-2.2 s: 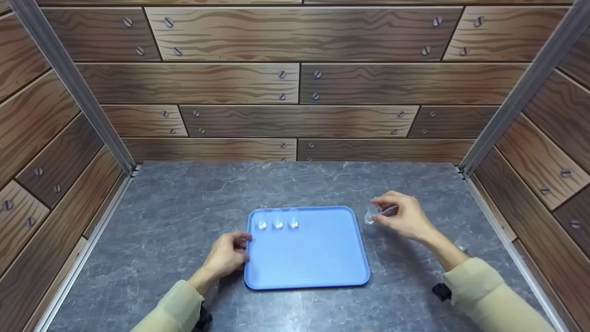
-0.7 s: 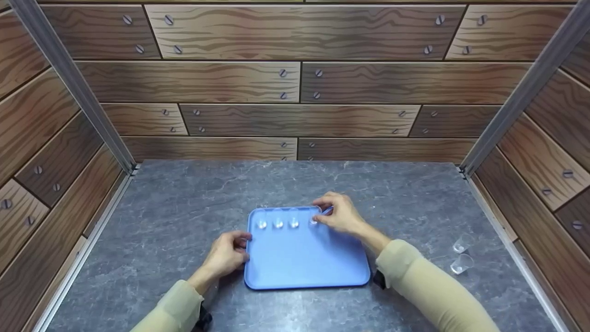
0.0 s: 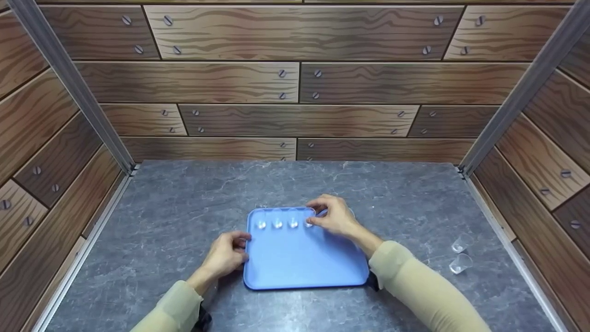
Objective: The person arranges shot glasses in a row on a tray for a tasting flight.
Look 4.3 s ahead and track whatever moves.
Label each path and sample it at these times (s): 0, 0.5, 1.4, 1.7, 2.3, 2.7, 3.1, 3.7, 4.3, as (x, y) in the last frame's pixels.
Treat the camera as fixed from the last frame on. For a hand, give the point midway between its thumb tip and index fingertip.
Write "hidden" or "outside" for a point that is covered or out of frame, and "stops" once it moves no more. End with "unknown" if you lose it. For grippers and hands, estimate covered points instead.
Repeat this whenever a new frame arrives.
right hand: (316, 217) (317, 217) (348, 218) (364, 219) (395, 222) (425, 221) (455, 230) (467, 242) (467, 242)

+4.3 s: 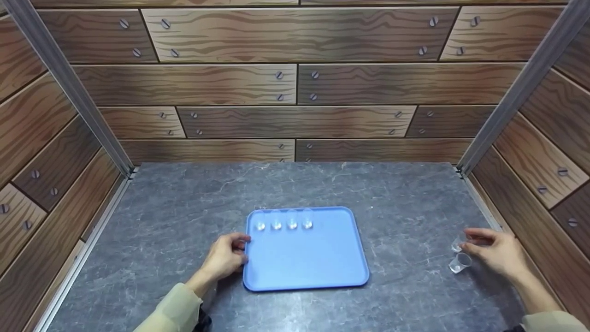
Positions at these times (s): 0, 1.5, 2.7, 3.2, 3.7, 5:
clear shot glass: (460, 243) (407, 222) (336, 222) (325, 219) stops
right hand: (466, 241) (412, 219) (342, 219) (331, 215) (327, 217) (364, 220)

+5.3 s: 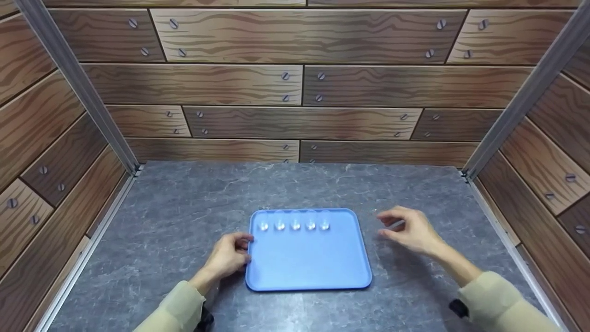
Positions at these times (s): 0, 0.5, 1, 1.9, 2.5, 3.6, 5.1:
clear shot glass: (461, 270) (461, 270) (461, 270) (464, 267) (463, 267) (444, 259) (362, 220)
right hand: (383, 228) (416, 235) (445, 247) (465, 265) (467, 267) (450, 254) (369, 220)

